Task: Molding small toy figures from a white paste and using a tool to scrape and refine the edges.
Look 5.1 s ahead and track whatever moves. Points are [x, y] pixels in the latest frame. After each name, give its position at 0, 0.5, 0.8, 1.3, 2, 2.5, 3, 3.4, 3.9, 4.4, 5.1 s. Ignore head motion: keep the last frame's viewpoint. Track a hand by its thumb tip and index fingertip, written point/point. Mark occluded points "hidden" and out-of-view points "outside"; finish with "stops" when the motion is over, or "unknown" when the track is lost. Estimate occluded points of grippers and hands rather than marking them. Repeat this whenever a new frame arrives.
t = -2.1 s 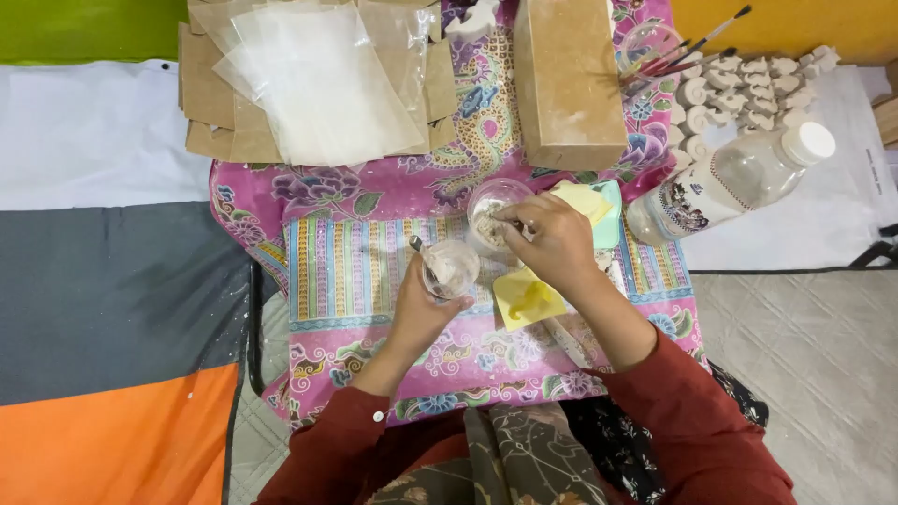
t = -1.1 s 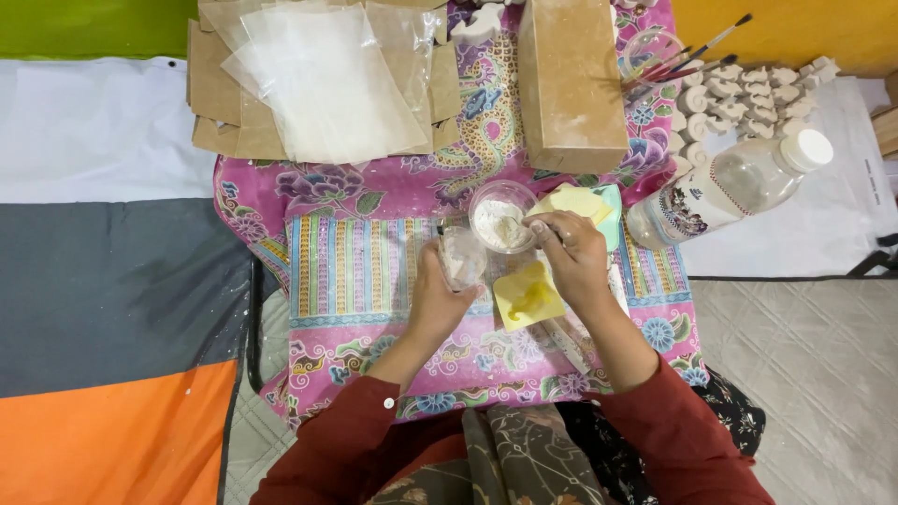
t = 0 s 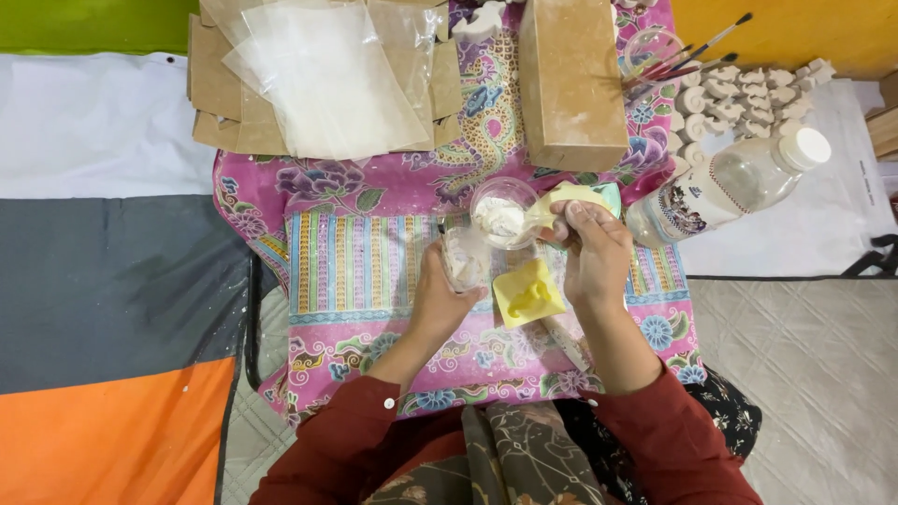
translucent plastic spoon: [519, 220] [478, 275] [520, 229] [507, 220] [521, 212] [517, 221] [488, 254] [510, 217] stops
right hand: [573, 204]/[555, 203] [499, 293]/[490, 283] [572, 248]/[547, 236] [516, 221]/[513, 218] [570, 198]/[562, 195] [570, 217]/[559, 216] [528, 276]/[515, 271] [531, 216]/[531, 216] [550, 210]/[538, 208] [563, 202]/[551, 199] [558, 205]/[545, 202]

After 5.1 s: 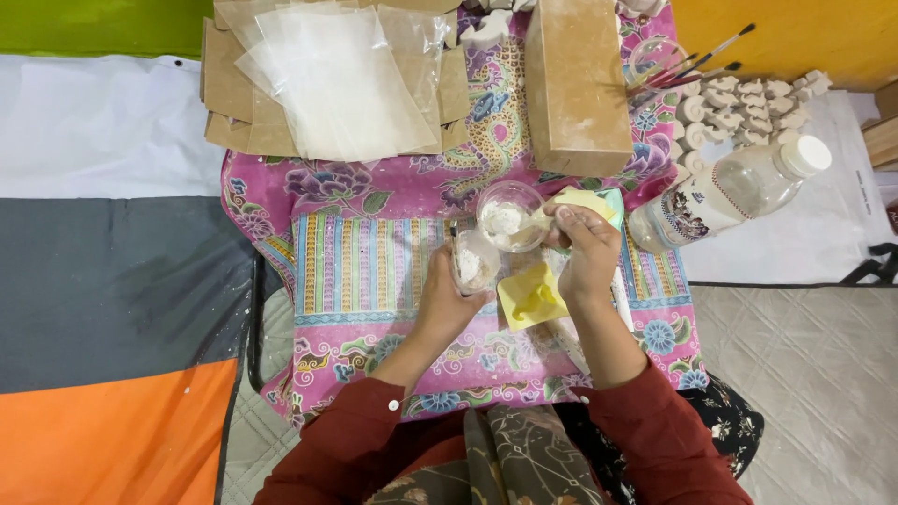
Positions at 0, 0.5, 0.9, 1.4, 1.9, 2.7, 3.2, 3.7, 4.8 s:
small clear plastic mixing cup: [476, 262] [473, 263] [474, 265] [476, 276] [473, 288] stops
translucent plastic spoon: [519, 220] [523, 228] [485, 272] [520, 229] [520, 229] [520, 229] hidden hidden hidden
metal stirring tool with dark handle: [456, 243] [454, 242] [453, 243] [461, 261] [459, 278] [482, 275] stops
clear plastic water bottle: [724, 195] [724, 195] [724, 195] [724, 195] [724, 195] [724, 195] [724, 195] [743, 205] [612, 319]
white bottle cap: [807, 156] [807, 156] [807, 156] [807, 156] [807, 156] [807, 156] [807, 156] [831, 165] [648, 257]
left hand: [495, 298]/[456, 250] [498, 300]/[456, 250] [500, 304]/[458, 253] [492, 313]/[459, 262] [480, 306]/[462, 264] [473, 327]/[450, 257] [416, 286]/[388, 259] [443, 295]/[419, 270] [659, 286]/[640, 246]
right hand: [561, 209]/[549, 206] [577, 226]/[566, 223] [521, 291]/[511, 286] [550, 251]/[560, 217] [499, 303]/[489, 300] [501, 314]/[494, 294] [715, 205]/[829, 186] [729, 204]/[792, 172] [599, 338]/[619, 253]

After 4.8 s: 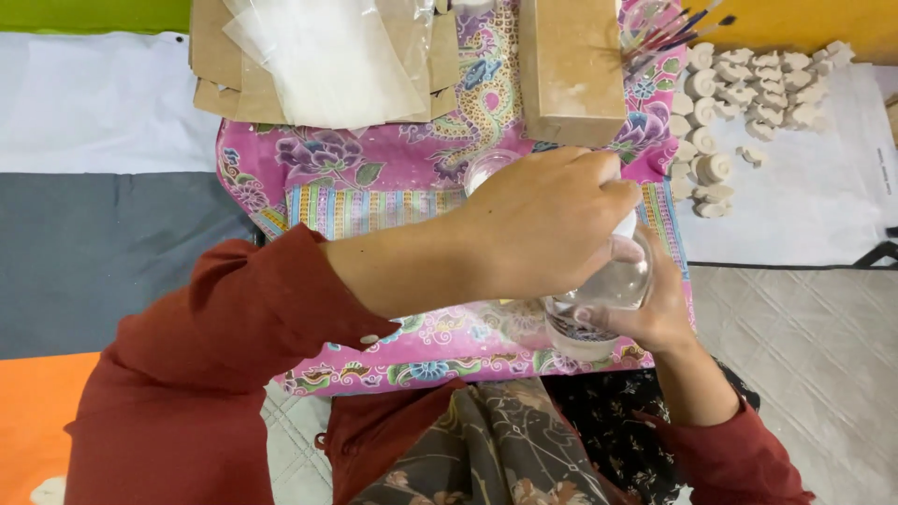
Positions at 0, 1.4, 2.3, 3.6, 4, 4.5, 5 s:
clear plastic water bottle: [596, 292] [552, 309] [547, 311] [540, 317] [540, 330] [567, 438] [770, 227]
white bottle cap: [622, 222] [366, 277] [355, 278] [430, 261] [484, 292] [556, 428] [893, 188]
left hand: [634, 253]/[618, 213] [409, 283]/[383, 272] [399, 283]/[371, 270] [466, 281]/[456, 245] [516, 303]/[487, 274] [565, 445]/[591, 428] [422, 326]/[403, 288]
right hand: [581, 310]/[607, 225] [533, 338]/[540, 262] [534, 337]/[539, 264] [536, 358]/[536, 263] [522, 366]/[540, 268] [576, 433]/[547, 344] [741, 242]/[847, 190]

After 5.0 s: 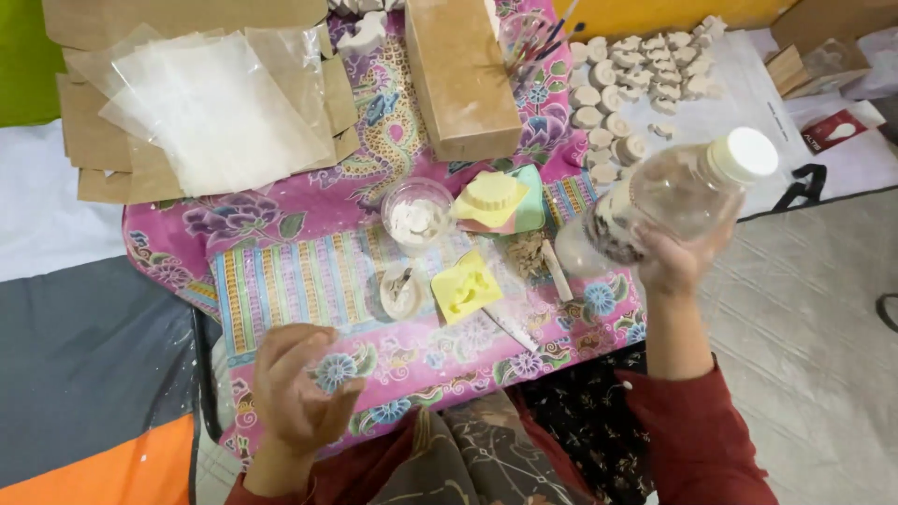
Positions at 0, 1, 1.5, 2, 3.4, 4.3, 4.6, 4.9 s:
metal stirring tool with dark handle: [404, 281] [404, 281] [404, 281] [404, 281] [424, 290] [433, 291] [425, 287] [425, 300]
clear plastic water bottle: [659, 208] [690, 185] [681, 190] [687, 191] [643, 202] stops
white bottle cap: [745, 154] [739, 152] [729, 169] [736, 171] [691, 179] stops
right hand: [643, 224]/[716, 161] [678, 177]/[743, 172] [668, 187]/[730, 185] [671, 196]/[736, 192] [421, 290]/[418, 286] [428, 285]/[434, 286] [419, 284]/[424, 285] [422, 301]/[422, 297]

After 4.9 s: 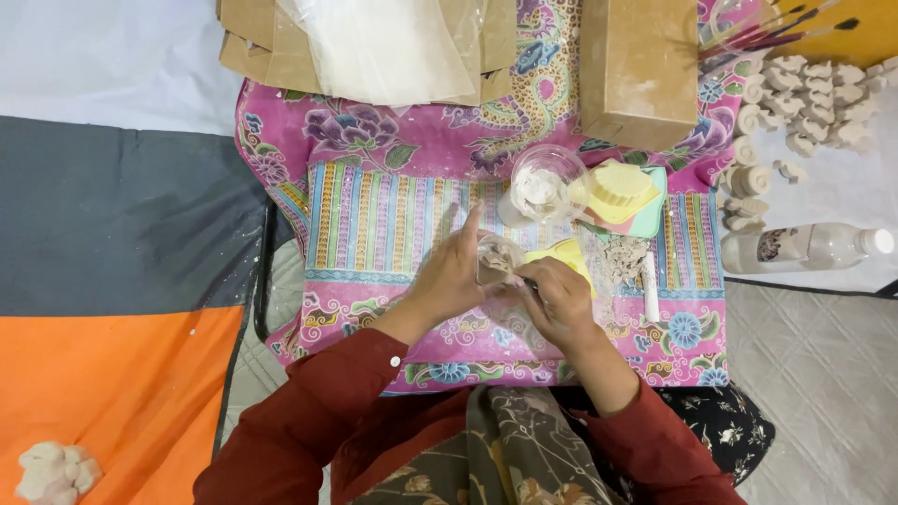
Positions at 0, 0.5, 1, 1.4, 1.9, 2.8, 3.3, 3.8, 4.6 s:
left hand: [508, 292]/[480, 204] [511, 291]/[482, 202] [508, 292]/[482, 202] [509, 295]/[482, 205] [508, 291]/[479, 203] [493, 289]/[480, 202] stops
right hand: [515, 277]/[516, 273] [520, 281]/[523, 277] [526, 269]/[531, 271] [519, 266]/[522, 270] [515, 257]/[519, 259] [524, 275]/[522, 270] [521, 283]/[514, 273] [520, 284]/[515, 276] [519, 267]/[521, 260]

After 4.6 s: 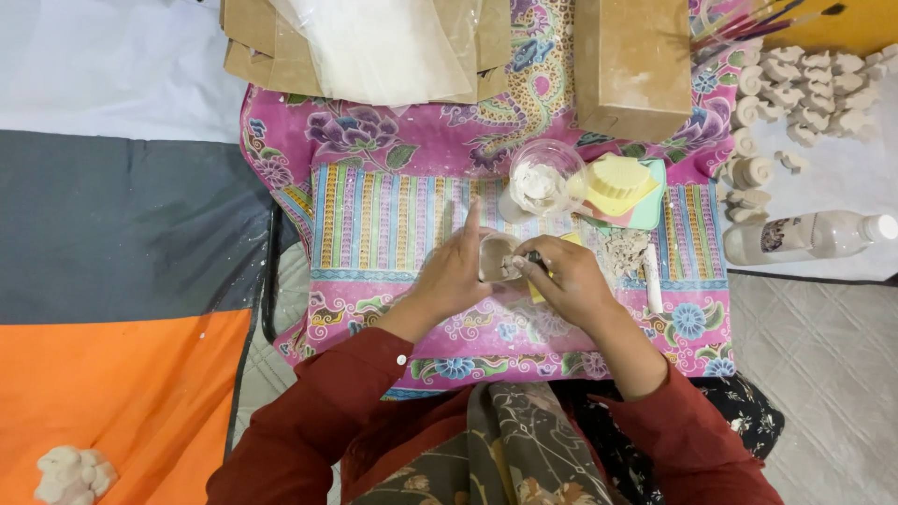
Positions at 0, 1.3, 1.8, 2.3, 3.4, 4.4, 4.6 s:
right hand: [520, 260]/[521, 254] [502, 252]/[509, 255] [525, 248]/[534, 258] [521, 261]/[527, 266] [515, 269]/[509, 264] [526, 245]/[522, 250] [512, 248]/[511, 254]

